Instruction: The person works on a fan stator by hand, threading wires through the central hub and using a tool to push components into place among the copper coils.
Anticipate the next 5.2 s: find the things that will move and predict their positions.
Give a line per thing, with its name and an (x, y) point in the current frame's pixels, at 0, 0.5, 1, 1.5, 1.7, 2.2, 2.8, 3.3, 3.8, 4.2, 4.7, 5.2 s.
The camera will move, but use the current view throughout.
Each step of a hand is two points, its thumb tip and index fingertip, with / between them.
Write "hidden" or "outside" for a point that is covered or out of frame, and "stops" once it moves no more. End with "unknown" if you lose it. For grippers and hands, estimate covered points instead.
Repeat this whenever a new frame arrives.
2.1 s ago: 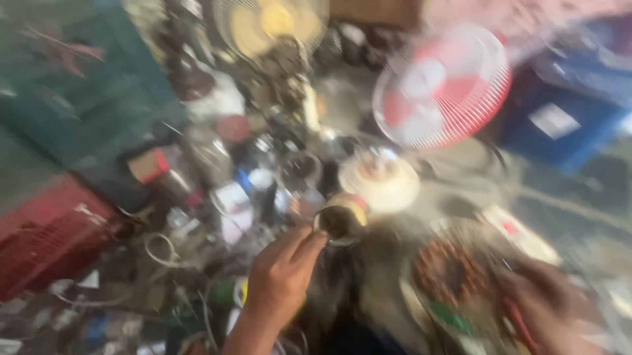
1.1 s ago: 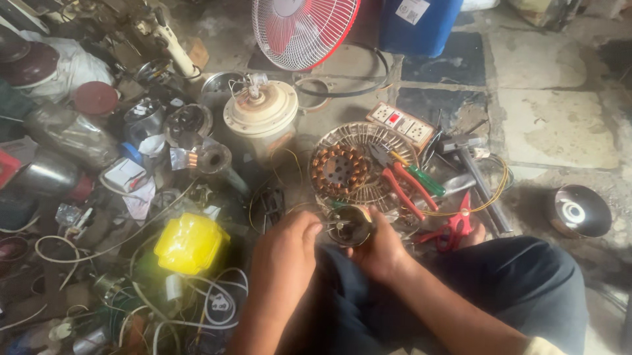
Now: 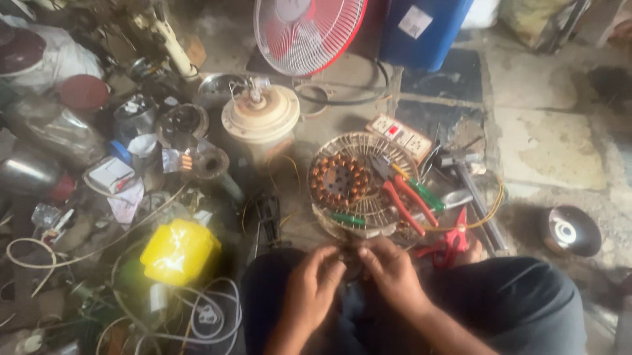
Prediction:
small round tin can: (350, 261) (342, 250) (333, 247) (308, 224) (236, 224) (236, 243) (232, 243) (235, 242) (234, 243) (230, 241) stops
small thin metal tool: hidden (371, 253) (348, 232) (358, 229) hidden hidden hidden hidden hidden hidden hidden hidden
left hand: (335, 257)/(334, 247) (345, 267)/(328, 242) (336, 257)/(319, 233) (302, 237)/(291, 228) (241, 231)/(228, 229) (229, 241)/(226, 239) (219, 253)/(221, 234) (226, 252)/(222, 233) (226, 252)/(222, 235) (225, 248)/(219, 230) stops
right hand: (361, 248)/(359, 246) (405, 225)/(393, 223) (364, 246)/(358, 232) (365, 217)/(363, 206) (399, 216)/(399, 212) (395, 208)/(389, 199) (355, 176)/(356, 168) (346, 180)/(343, 174) (353, 170)/(355, 166) (346, 184)/(347, 178) (345, 185)/(349, 181) (349, 184)/(352, 182)

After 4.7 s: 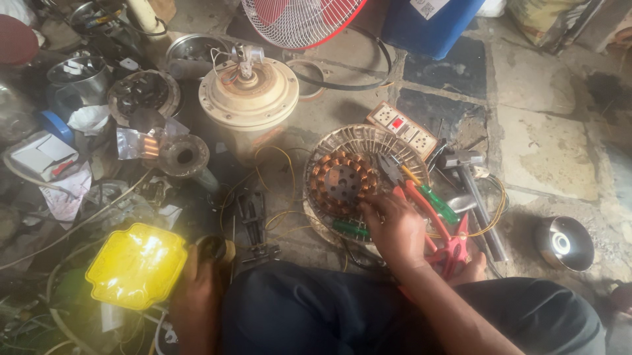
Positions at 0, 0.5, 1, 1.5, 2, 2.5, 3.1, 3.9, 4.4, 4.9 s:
copper-wound fan stator: (343, 182) (343, 182) (343, 182) (343, 182) (348, 179) (353, 176) (362, 171) (393, 221) (407, 247) (412, 223)
small thin metal tool: hidden hidden hidden (396, 260) (391, 197) (402, 198) hidden hidden (483, 225) (513, 229)
left hand: (210, 268)/(205, 253) (213, 268)/(207, 253) (207, 276)/(205, 258) (214, 264)/(210, 242) (326, 172)/(322, 180) (331, 166)/(327, 169) (356, 162)/(351, 174) (395, 288)/(386, 198) (444, 292)/(438, 202) (404, 291)/(429, 188)
right hand: (364, 206)/(368, 200) (366, 202)/(368, 199) (389, 193)/(384, 198) (406, 245)/(401, 236) (383, 209)/(382, 210) (391, 205)/(386, 208) (401, 195)/(393, 188) (518, 222)/(467, 209) (502, 245)/(488, 225) (534, 245)/(531, 228)

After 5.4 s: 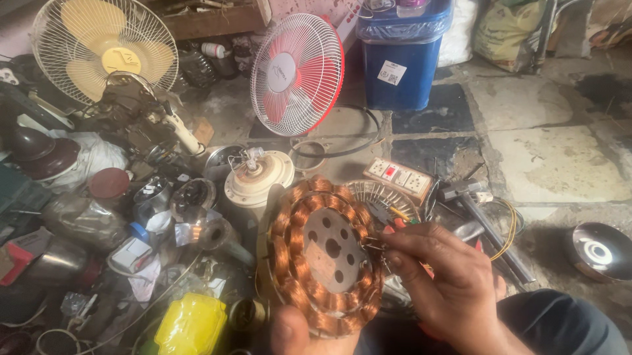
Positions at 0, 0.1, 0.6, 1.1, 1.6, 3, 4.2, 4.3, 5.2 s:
copper-wound fan stator: (324, 256) (325, 257) (328, 259) (314, 260) (326, 250) (335, 259) (341, 265) stops
small thin metal tool: (373, 244) (372, 245) (370, 244) hidden hidden hidden (371, 275) (370, 275) hidden
left hand: (275, 288)/(313, 232) (273, 290)/(312, 233) (279, 295)/(321, 240) (242, 280)/(307, 225) (257, 238)/(312, 204) (272, 242)/(326, 215) (279, 245)/(334, 223) stops
right hand: (393, 255)/(388, 238) (389, 254)/(387, 241) (388, 251)/(386, 245) (420, 229)/(408, 223) (392, 257)/(371, 234) (397, 240)/(384, 224) (383, 272)/(374, 265) (383, 274)/(376, 269) (387, 281)/(374, 267)

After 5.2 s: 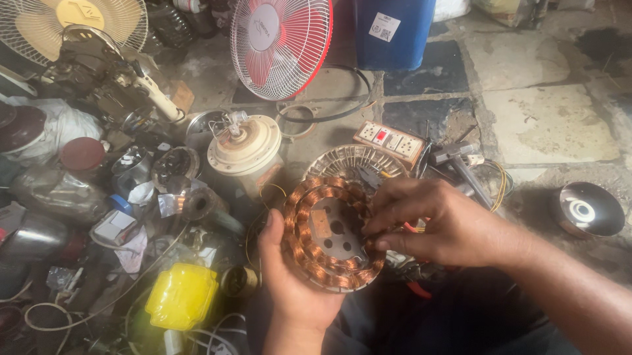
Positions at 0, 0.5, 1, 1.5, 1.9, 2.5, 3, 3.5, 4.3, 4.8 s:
copper-wound fan stator: (333, 233) (337, 234) (339, 234) (334, 231) (330, 231) (327, 232) (338, 234) (328, 232) (324, 237) (329, 194)
left hand: (266, 214)/(327, 189) (272, 217)/(327, 193) (273, 215)/(332, 191) (273, 214)/(325, 192) (268, 215)/(318, 192) (262, 213)/(315, 189) (282, 215)/(330, 193) (270, 215)/(329, 191) (282, 228)/(311, 211) (294, 194)/(307, 186)
right hand: (381, 248)/(368, 234) (379, 250)/(370, 240) (381, 247)/(378, 244) (373, 243)/(370, 238) (374, 229)/(371, 227) (391, 232)/(377, 200) (377, 251)/(368, 240) (403, 211)/(401, 208) (362, 250)/(353, 246) (359, 201)/(357, 190)

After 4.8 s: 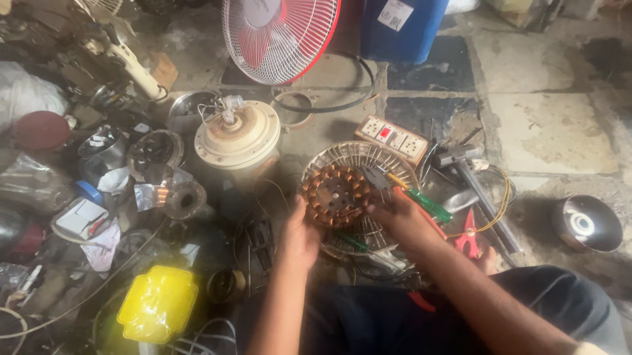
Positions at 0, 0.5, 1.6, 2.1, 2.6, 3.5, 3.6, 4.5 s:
yellow test lead wires with probes: (272, 185) (272, 185) (272, 185) (272, 185) (270, 217) (338, 320) (338, 318) (341, 260)
left hand: (299, 195)/(312, 185) (302, 187)/(311, 186) (323, 265)/(316, 252) (293, 257)/(280, 260) (282, 261)/(271, 241) (315, 350)/(317, 326) (300, 336)/(303, 311) unknown
right hand: (370, 207)/(367, 193) (372, 207)/(372, 194) (404, 283)/(403, 268) (387, 286)/(387, 280) (387, 292)/(387, 283) (349, 320)/(353, 288) (338, 354)/(341, 323) (417, 307)/(421, 271)

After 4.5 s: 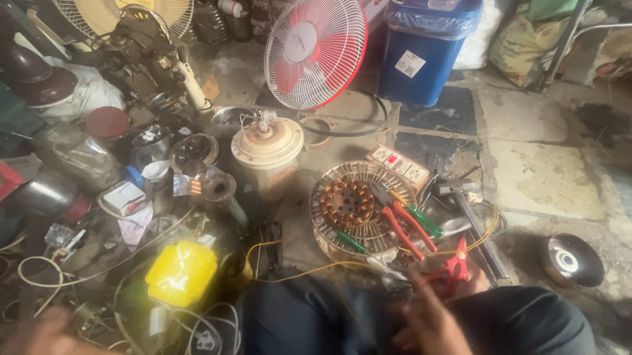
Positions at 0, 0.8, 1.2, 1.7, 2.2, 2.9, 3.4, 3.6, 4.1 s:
yellow test lead wires with probes: (341, 264) (358, 325) (372, 277) (340, 240) (258, 244) (290, 226) (291, 215) (336, 208) (357, 269)
right hand: (406, 310)/(412, 280) (399, 265)/(387, 283) (398, 280)/(383, 292) (353, 264)/(343, 250) (456, 205)/(460, 188) (410, 171)/(409, 168) (403, 176)/(402, 170) (361, 243)/(350, 238) (410, 219)/(403, 223)

